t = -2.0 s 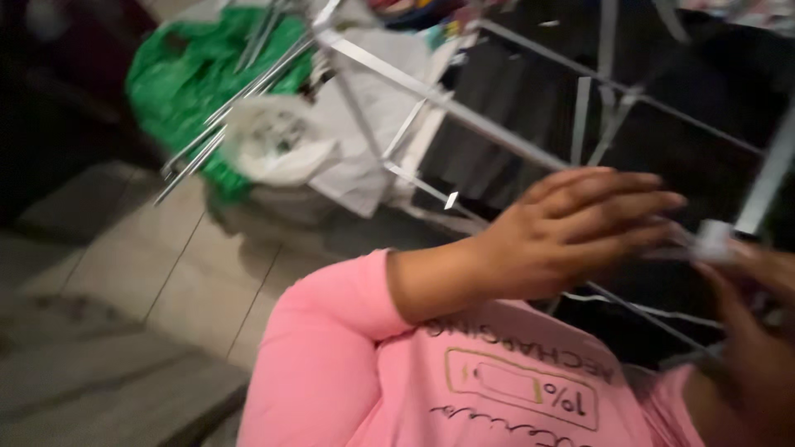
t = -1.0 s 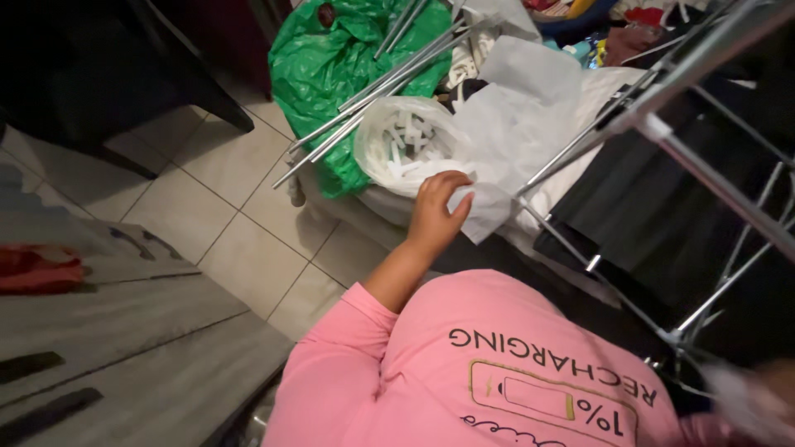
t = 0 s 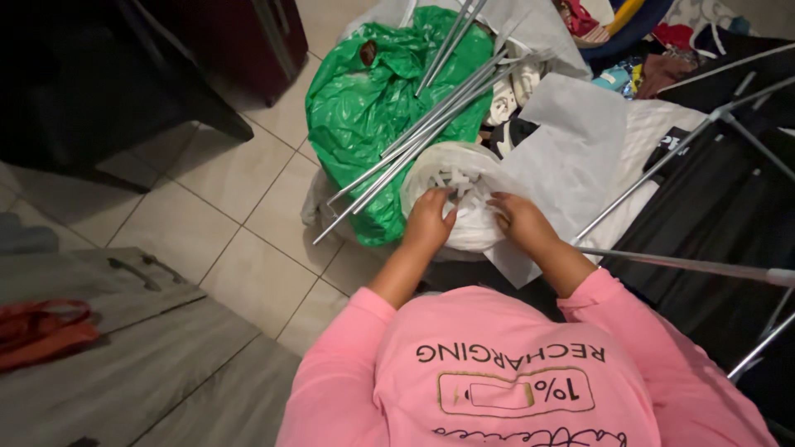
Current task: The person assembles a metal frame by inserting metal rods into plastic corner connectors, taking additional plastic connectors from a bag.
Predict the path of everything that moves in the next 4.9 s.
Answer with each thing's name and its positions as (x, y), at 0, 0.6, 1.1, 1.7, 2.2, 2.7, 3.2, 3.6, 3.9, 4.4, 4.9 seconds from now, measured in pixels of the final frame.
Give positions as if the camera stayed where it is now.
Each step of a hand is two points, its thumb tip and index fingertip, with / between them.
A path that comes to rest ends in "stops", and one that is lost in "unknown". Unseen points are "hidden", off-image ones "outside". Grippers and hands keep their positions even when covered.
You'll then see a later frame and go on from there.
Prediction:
white plastic bag of connectors: (457, 192) (460, 198) (470, 196) (486, 200) stops
white plastic connector: hidden hidden (466, 214) (535, 243) (576, 250) (525, 236) (515, 230) (517, 232) (526, 228) (535, 238) (531, 243)
left hand: (454, 210)/(450, 189) (460, 200)/(460, 185) (462, 227)/(465, 208) (523, 272)/(543, 268) (548, 274)/(570, 255) (516, 245)/(519, 222) (506, 240)/(510, 211) (510, 239)/(514, 212) (517, 243)/(522, 213) (526, 252)/(534, 227) (527, 260)/(531, 233)
right hand: (497, 216)/(489, 202) (511, 230)/(508, 218) (513, 232)/(507, 220) (556, 245)/(544, 235) (581, 256)/(572, 248) (549, 260)/(546, 246) (539, 253)/(544, 243) (540, 254)/(543, 245) (550, 254)/(547, 242) (549, 254)/(544, 239) (540, 253)/(540, 238)

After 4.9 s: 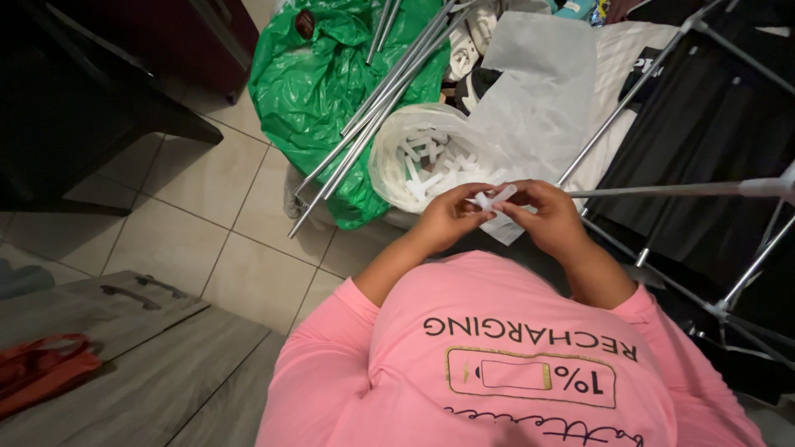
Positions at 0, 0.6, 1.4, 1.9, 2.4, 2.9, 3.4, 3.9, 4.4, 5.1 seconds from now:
silver metal rod: hidden hidden (385, 82) (415, 75) (530, 79) (560, 89) (559, 89) (547, 97) (551, 97) (555, 89)
white plastic connector: (492, 200) (442, 179) (349, 119) (362, 175) (445, 202) (469, 210) (479, 217) (481, 224) (484, 224) (452, 205)
left hand: (490, 218)/(493, 191) (449, 186)/(448, 171) (338, 123)/(337, 123) (378, 180)/(383, 175) (465, 206)/(469, 200) (488, 216)/(484, 214) (496, 224)/(483, 215) (500, 228)/(488, 229) (503, 225)/(497, 237) (462, 205)/(453, 199)
right hand: (501, 208)/(499, 193) (509, 207)/(504, 194) (508, 226)/(502, 217) (497, 197)/(488, 179) (535, 76)/(505, 91) (614, 38)/(569, 71) (592, 42)/(564, 77) (586, 37)/(560, 83) (596, 35)/(568, 86) (562, 74)/(544, 83)

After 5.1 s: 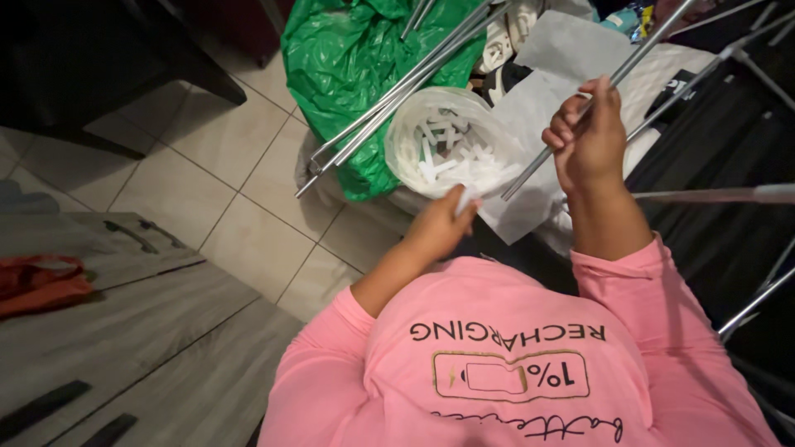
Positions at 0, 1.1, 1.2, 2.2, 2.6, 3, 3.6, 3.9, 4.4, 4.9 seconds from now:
silver metal rod: (594, 99) (489, 89) (492, 86) (487, 99) (511, 98) (512, 89) (520, 91) (526, 109) (509, 112) (485, 104)
white plastic connector: hidden hidden hidden (440, 154) (428, 148) (426, 154) (423, 161) (427, 158) (431, 157) (419, 147)
left hand: (477, 202)/(467, 194) (441, 146)/(439, 143) (428, 131)/(429, 126) (428, 159)/(426, 149) (410, 157)/(415, 149) (411, 159)/(415, 156) (413, 158)/(418, 149) (411, 151)/(424, 134) (417, 146)/(436, 135) (405, 143)/(418, 132)
right hand: (604, 85)/(583, 91) (498, 157)/(505, 142) (498, 156)/(505, 141) (497, 165)/(501, 151) (513, 157)/(521, 135) (514, 160)/(525, 142) (517, 157)/(531, 138) (526, 170)/(535, 142) (509, 176)/(521, 150) (521, 172)/(527, 139)

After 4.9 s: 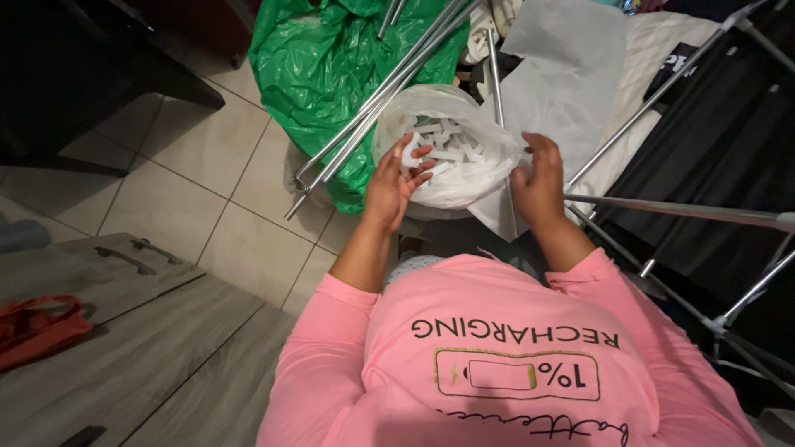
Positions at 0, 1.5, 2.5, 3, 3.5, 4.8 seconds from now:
white plastic bag of connectors: (447, 148) (439, 153) (434, 153) (430, 156) (433, 153) (438, 155)
left hand: (396, 150)/(409, 135) (401, 178)/(402, 165) (422, 145)/(419, 146) (405, 167)/(396, 155) (436, 187)/(433, 169) (427, 178)/(435, 162)
right hand: (520, 169)/(524, 135) (446, 210)/(433, 185) (454, 198)/(451, 182) (459, 192)/(457, 162) (470, 196)/(470, 168) (470, 200)/(460, 188)

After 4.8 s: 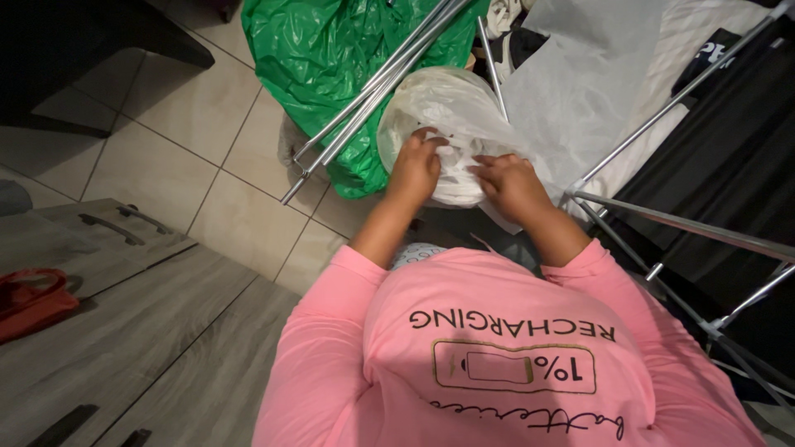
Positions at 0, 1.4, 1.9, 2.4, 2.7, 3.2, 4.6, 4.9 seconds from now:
white plastic connector: hidden hidden (442, 161) (443, 160) (442, 166) hidden (396, 128) (402, 135)
left hand: (434, 159)/(444, 142) (450, 170)/(456, 149) (449, 165)/(455, 145) (450, 163)/(452, 141) (448, 165)/(452, 143) (446, 166)/(444, 135) (393, 132)/(392, 124) (398, 140)/(396, 131)
right hand: (480, 182)/(469, 170) (471, 173)/(475, 162) (497, 148)/(490, 152) (501, 147)/(490, 159) (503, 149)/(494, 160) (500, 159)/(499, 154) (484, 170)/(483, 159) (449, 169)/(443, 148)

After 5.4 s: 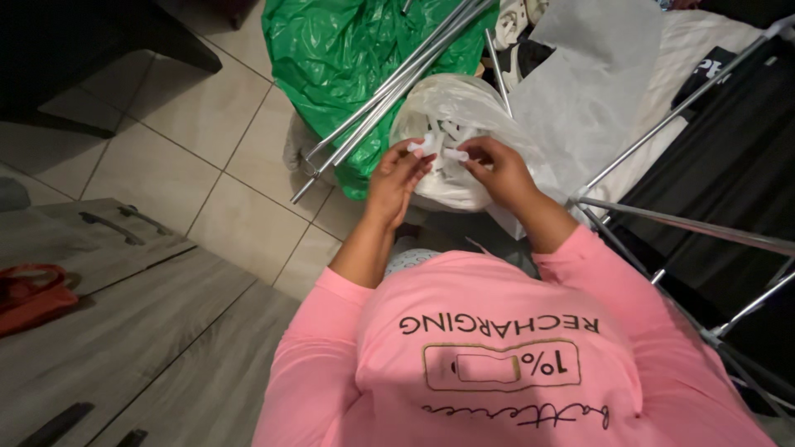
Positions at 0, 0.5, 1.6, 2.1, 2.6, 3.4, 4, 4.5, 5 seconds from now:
white plastic connector: (424, 147) (454, 152) (466, 168) (470, 169) (458, 158) (522, 219) (743, 409) outside outside
white plastic connector: (456, 154) (488, 146) (494, 141) (493, 141) (486, 151) (543, 208) hidden hidden hidden
left hand: (418, 154)/(422, 142) (447, 162)/(451, 148) (459, 172)/(468, 160) (458, 169)/(469, 160) (445, 159)/(452, 153) (509, 225)/(515, 211) (724, 423)/(751, 410) outside outside
right hand: (464, 165)/(462, 149) (487, 172)/(490, 158) (494, 172)/(490, 160) (486, 181)/(485, 162) (486, 180)/(480, 167) (555, 231)/(549, 206) (721, 439)/(739, 395) outside outside

